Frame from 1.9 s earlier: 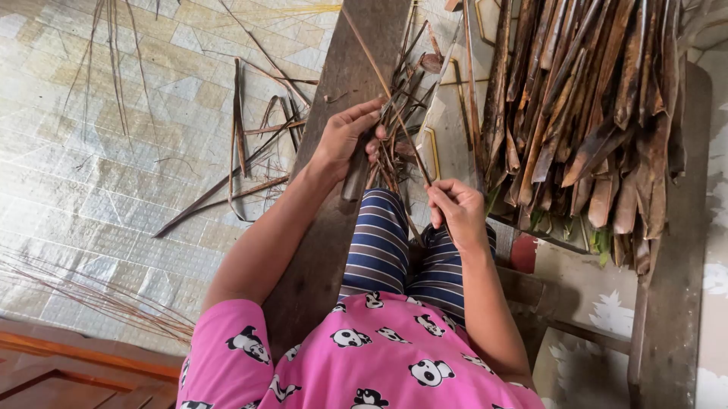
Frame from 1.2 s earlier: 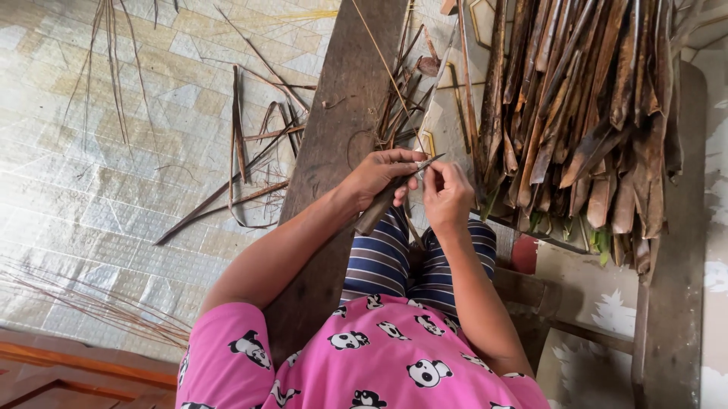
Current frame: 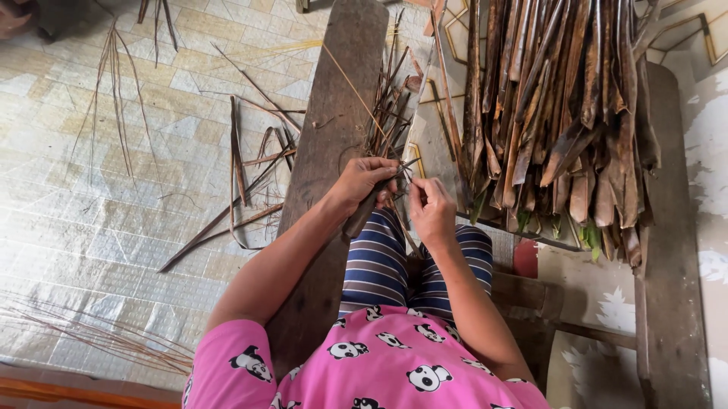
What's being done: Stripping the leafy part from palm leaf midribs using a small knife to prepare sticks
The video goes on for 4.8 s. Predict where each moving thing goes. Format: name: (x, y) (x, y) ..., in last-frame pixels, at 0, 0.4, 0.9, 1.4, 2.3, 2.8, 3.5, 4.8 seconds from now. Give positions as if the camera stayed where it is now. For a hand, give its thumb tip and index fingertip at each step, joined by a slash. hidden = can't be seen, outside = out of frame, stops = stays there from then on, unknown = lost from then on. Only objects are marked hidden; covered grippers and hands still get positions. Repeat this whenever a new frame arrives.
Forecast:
small knife with wooden handle: (373, 199) (368, 192) (357, 181) (377, 198) stops
thin palm leaf midrib: (366, 109) (358, 100) (355, 110) (365, 99) (361, 90) (364, 90) (368, 85) (363, 90)
left hand: (395, 171)/(398, 167) (391, 166)/(394, 164) (367, 147)/(370, 141) (399, 173)/(402, 167) stops

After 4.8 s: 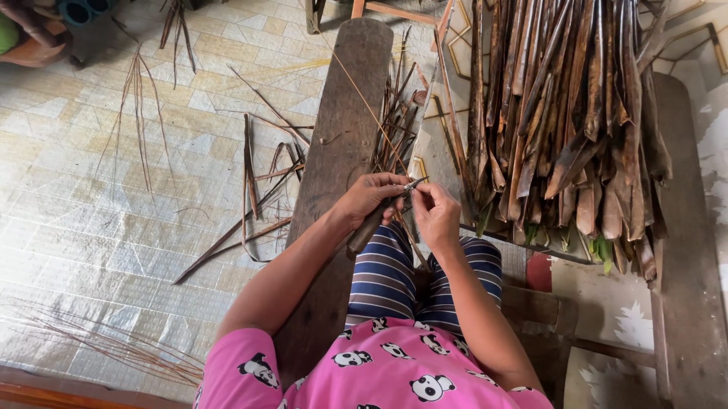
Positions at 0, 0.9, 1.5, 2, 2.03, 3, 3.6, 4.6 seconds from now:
small knife with wooden handle: (381, 211) (380, 211) (380, 210) (381, 210) (381, 210) (381, 210) (381, 210) (358, 188)
thin palm leaf midrib: (369, 108) (368, 109) (368, 109) (368, 106) (368, 106) (368, 109) (369, 109) (353, 118)
left hand: (403, 189)/(409, 182) (402, 188)/(407, 182) (402, 187)/(406, 182) (403, 188)/(407, 182) (403, 188)/(407, 182) (402, 188)/(407, 183) (404, 188)/(407, 183) (370, 156)/(374, 148)

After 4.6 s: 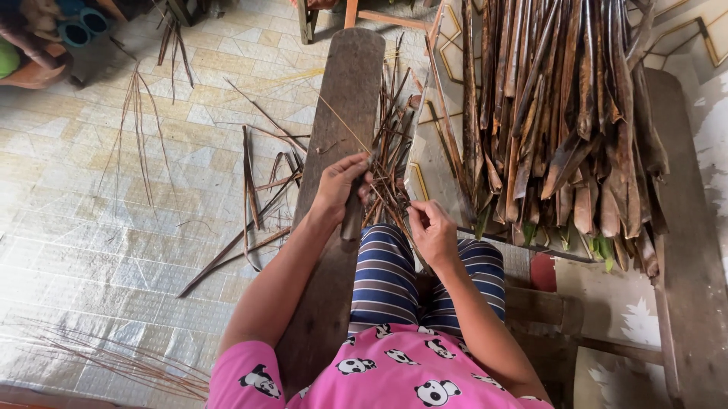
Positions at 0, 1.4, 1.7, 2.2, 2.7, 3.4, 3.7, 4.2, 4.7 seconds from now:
small knife with wooden handle: (355, 195) (356, 202) (357, 201) (375, 221) (369, 212) (377, 222) (375, 220) (358, 202) (377, 214)
thin palm leaf midrib: (347, 127) (349, 129) (355, 115) (364, 120) (357, 122) (371, 109) (369, 104) (355, 124) (365, 109)
left hand: (365, 164)/(369, 156) (371, 170)/(375, 166) (368, 168)/(372, 160) (399, 196)/(403, 193) (389, 181)/(393, 179) (400, 196)/(406, 189) (399, 195)/(405, 189) (371, 166)/(374, 161) (397, 189)/(404, 180)
right hand: (410, 206)/(410, 204) (409, 208)/(410, 206) (412, 208)/(411, 207) (410, 204)/(409, 206) (413, 212)/(412, 209) (416, 203)/(414, 203) (412, 198)/(411, 199) (411, 207)/(410, 208) (411, 186)/(412, 184)

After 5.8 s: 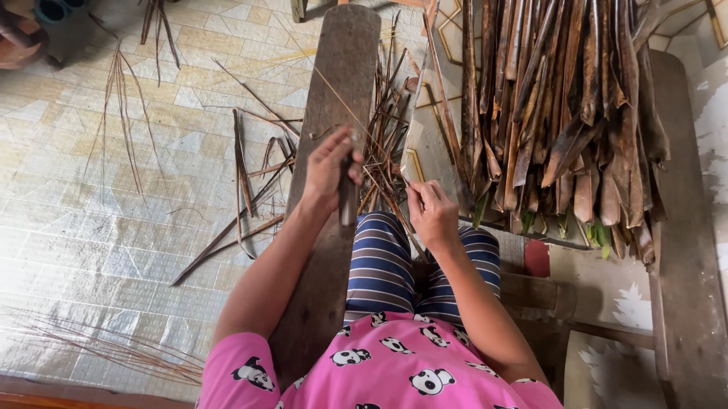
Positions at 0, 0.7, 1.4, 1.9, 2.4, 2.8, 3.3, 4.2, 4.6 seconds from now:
small knife with wooden handle: (347, 182) (332, 173) (342, 180) (354, 192) (373, 204) (349, 190) (375, 205) (378, 208) (340, 175)
thin palm leaf midrib: (342, 102) (346, 111) (341, 113) (347, 117) (359, 97) (349, 111) (365, 92) (357, 106) (336, 109)
left hand: (345, 141)/(348, 132) (333, 139)/(335, 131) (344, 142)/(347, 132) (368, 156)/(373, 152) (394, 177)/(398, 172) (364, 153)/(368, 149) (396, 180)/(402, 171) (400, 176)/(402, 172) (339, 137)/(341, 130)

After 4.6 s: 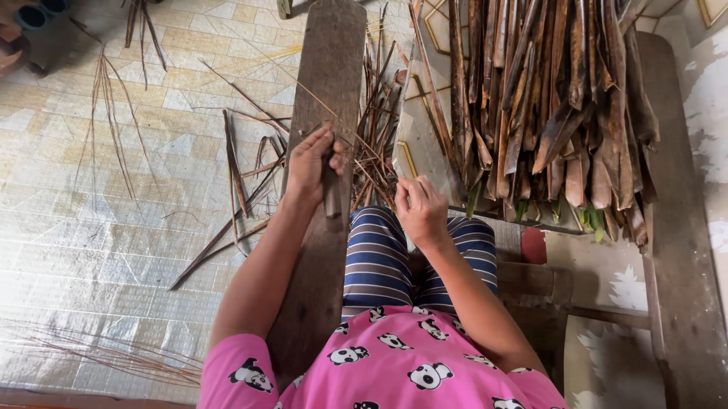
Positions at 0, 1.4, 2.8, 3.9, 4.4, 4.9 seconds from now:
small knife with wooden handle: (331, 173) (347, 187) (371, 200) (329, 178) (326, 169) (339, 173)
thin palm leaf midrib: (324, 106) (327, 111) (335, 100) (388, 156) hidden hidden
left hand: (329, 134)/(330, 127) (357, 151)/(361, 144) (389, 170)/(394, 162) (331, 135)/(333, 127) (323, 132)/(322, 124) (341, 134)/(356, 139)
right hand: (402, 182)/(400, 181) (404, 174)/(402, 173) (405, 173)/(404, 169) (545, 255)/(545, 248) unknown

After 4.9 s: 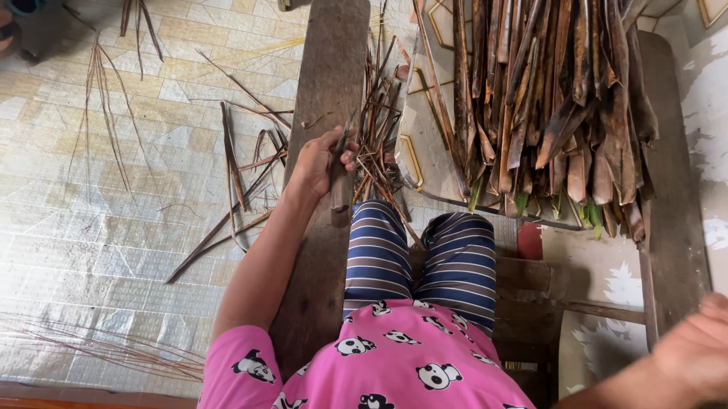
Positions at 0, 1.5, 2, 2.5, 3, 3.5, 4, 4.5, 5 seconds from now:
small knife with wooden handle: (339, 167) (370, 199) (356, 195) (361, 188) (359, 189) (359, 196) (351, 190) (340, 185) (348, 184)
thin palm leaf midrib: hidden (490, 251) (504, 261) (437, 238) (434, 249) (435, 257) (436, 258) (435, 266) (433, 267)
left hand: (341, 128)/(356, 133) (404, 176)/(403, 174) (389, 182)/(389, 173) (377, 155)/(384, 159) (380, 165)/(387, 157) (383, 174)/(387, 168) (377, 170)/(376, 165) (367, 162)/(367, 157) (369, 160)/(367, 149)
right hand: outside/(720, 316) (408, 194)/(413, 189) (429, 214)/(428, 194) (411, 183)/(405, 178) (402, 181)/(396, 174) (398, 185)/(389, 182) (397, 189)/(387, 186) (400, 202)/(390, 199) (401, 202)/(392, 197)

